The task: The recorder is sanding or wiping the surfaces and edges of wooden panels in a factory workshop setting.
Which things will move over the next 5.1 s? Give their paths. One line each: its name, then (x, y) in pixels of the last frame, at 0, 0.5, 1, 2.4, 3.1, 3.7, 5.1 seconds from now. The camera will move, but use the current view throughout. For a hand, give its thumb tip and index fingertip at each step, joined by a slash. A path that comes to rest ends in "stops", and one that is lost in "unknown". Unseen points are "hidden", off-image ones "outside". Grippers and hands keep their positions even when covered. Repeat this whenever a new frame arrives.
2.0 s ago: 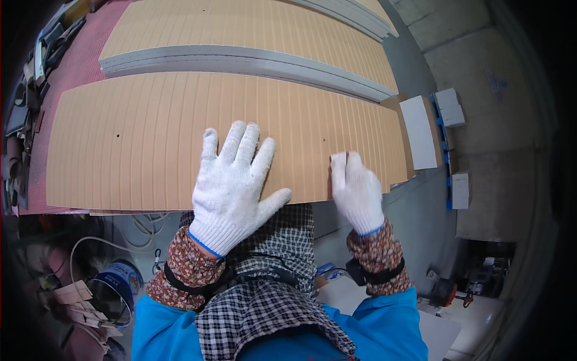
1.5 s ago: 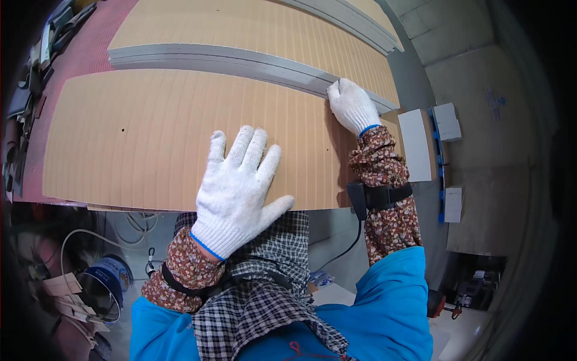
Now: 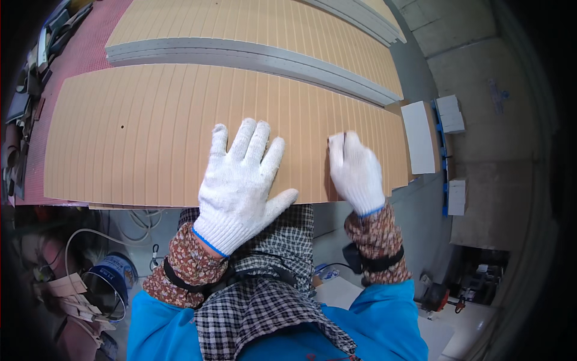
small folded sandpaper piece: (334, 139) (326, 76) (334, 184) (320, 70) (328, 202) (319, 195) (316, 196)
right hand: (333, 142)/(339, 148) (329, 76)/(335, 82) (330, 192)/(333, 187) (320, 69)/(327, 77) (322, 207)/(326, 203) (318, 201)/(320, 191) (307, 202)/(315, 208)

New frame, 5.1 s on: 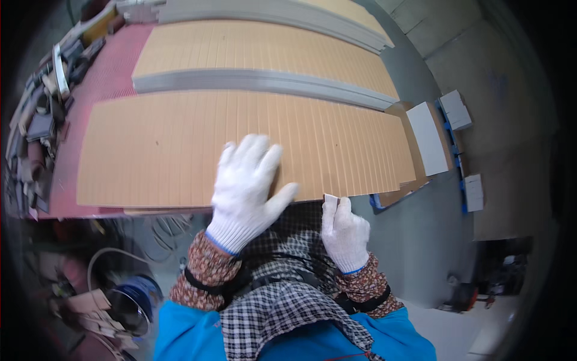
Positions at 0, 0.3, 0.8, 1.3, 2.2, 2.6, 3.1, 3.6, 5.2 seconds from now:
grooved tan wooden panel: (254, 146) (259, 146) (257, 139) (304, 147) (317, 152) (299, 155) (300, 152) (302, 152) hidden
small folded sandpaper piece: (331, 199) (321, 197) (317, 191) (362, 186) (369, 186) (351, 107) (360, 127) (366, 208) (350, 117)
left hand: (278, 187)/(270, 149) (130, 177)/(105, 164) (99, 168)/(85, 171) (130, 174)/(122, 188) (173, 152)/(140, 139) (166, 161)/(135, 145) (170, 155)/(142, 141) (167, 152)/(138, 139) unknown
right hand: (323, 205)/(331, 210) (317, 201)/(328, 210) (313, 198)/(323, 204) (360, 193)/(361, 196) (369, 189)/(371, 193) (351, 111)/(356, 118) (363, 129)/(366, 135) (362, 211)/(366, 209) (353, 118)/(356, 125)

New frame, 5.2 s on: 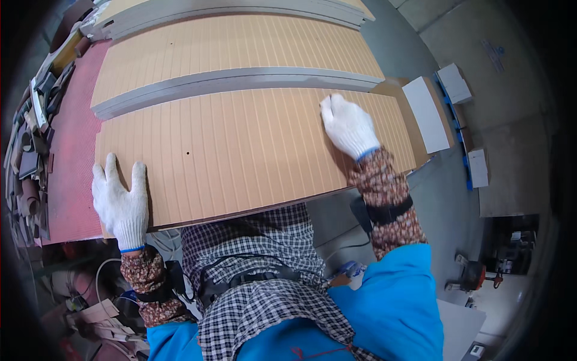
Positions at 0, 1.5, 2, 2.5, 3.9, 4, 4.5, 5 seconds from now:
grooved tan wooden panel: hidden (276, 146) (277, 128) (271, 143) stops
small folded sandpaper piece: (325, 101) (325, 81) (331, 138) (333, 203) (312, 99) (316, 115) (328, 201) (324, 186)
right hand: (327, 102)/(334, 109) (321, 85)/(327, 90) (307, 135)/(317, 123) (330, 205)/(338, 211) (313, 100)/(322, 106) (318, 119)/(327, 124) (325, 203)/(332, 206) (321, 189)/(327, 187)

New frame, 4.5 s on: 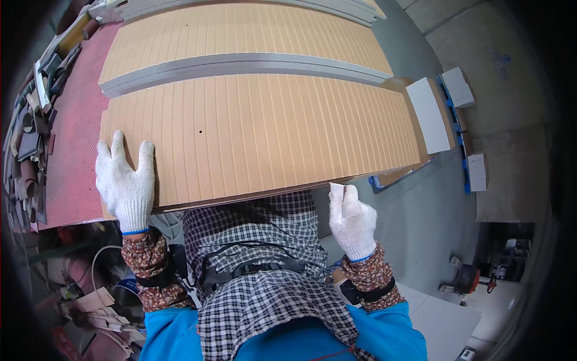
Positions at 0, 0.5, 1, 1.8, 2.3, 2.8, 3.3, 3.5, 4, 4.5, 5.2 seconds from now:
grooved tan wooden panel: (279, 128) (277, 128) (275, 128) (276, 125) (273, 126) (271, 128) (269, 125) stops
small folded sandpaper piece: (336, 189) (333, 174) (313, 69) (336, 177) (331, 185) (322, 141) (305, 59) (307, 70) (331, 180) (323, 183) (298, 61)
right hand: (334, 191)/(340, 194) (331, 176)/(336, 174) (311, 71)/(319, 76) (334, 184)/(336, 185) (329, 193)/(330, 182) (321, 148)/(326, 144) (298, 59)/(308, 65) (305, 76)/(313, 74) (326, 185)/(328, 177) (321, 192)/(324, 183) (294, 65)/(304, 68)

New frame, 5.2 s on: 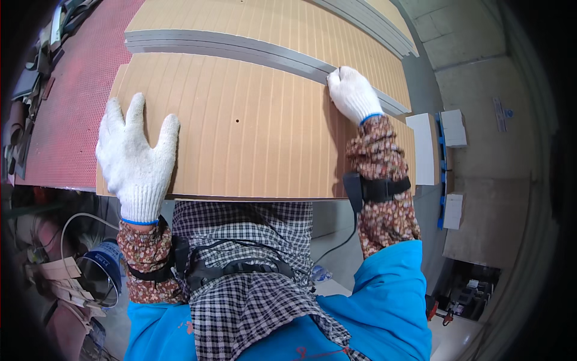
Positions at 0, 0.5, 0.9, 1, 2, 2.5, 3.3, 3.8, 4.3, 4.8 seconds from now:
small folded sandpaper piece: (334, 74) (334, 132) (324, 206) (329, 205) (327, 85) (329, 115) (318, 197) (322, 125) (323, 66) (319, 184)
right hand: (330, 77)/(336, 82) (336, 141)/(338, 139) (323, 211)/(324, 209) (324, 209)/(326, 207) (328, 86)/(334, 94) (327, 119)/(331, 124) (316, 202)/(320, 201) (319, 130)/(326, 134) (324, 77)/(328, 75) (315, 190)/(318, 188)

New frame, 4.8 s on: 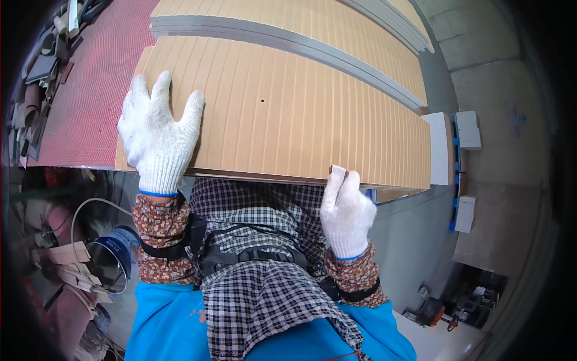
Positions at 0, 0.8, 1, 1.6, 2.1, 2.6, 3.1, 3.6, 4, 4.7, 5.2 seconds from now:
grooved tan wooden panel: (316, 116) (371, 119) (382, 118) (377, 113) (381, 110) stops
small folded sandpaper piece: (338, 171) (381, 161) (389, 161) (385, 146) (372, 60) (388, 135) (382, 175) (380, 135) (368, 60) (383, 151) (376, 170)
left hand: (191, 98)/(160, 77) (242, 104)/(218, 76) (245, 105)/(227, 75) (238, 118)/(223, 77) (234, 114)/(227, 75) (233, 108)/(223, 73) (237, 108)/(223, 74) (232, 110)/(223, 72) (234, 110)/(226, 72) (237, 107)/(221, 74) (231, 105)/(220, 72)
right hand: (334, 177)/(337, 175) (382, 167)/(379, 170) (386, 166)/(386, 169) (386, 149)/(388, 154) (371, 58)/(372, 68) (389, 136)/(390, 142) (380, 182)/(383, 175) (382, 137)/(384, 144) (370, 59)/(372, 69) (381, 155)/(385, 163) (374, 173)/(378, 178)

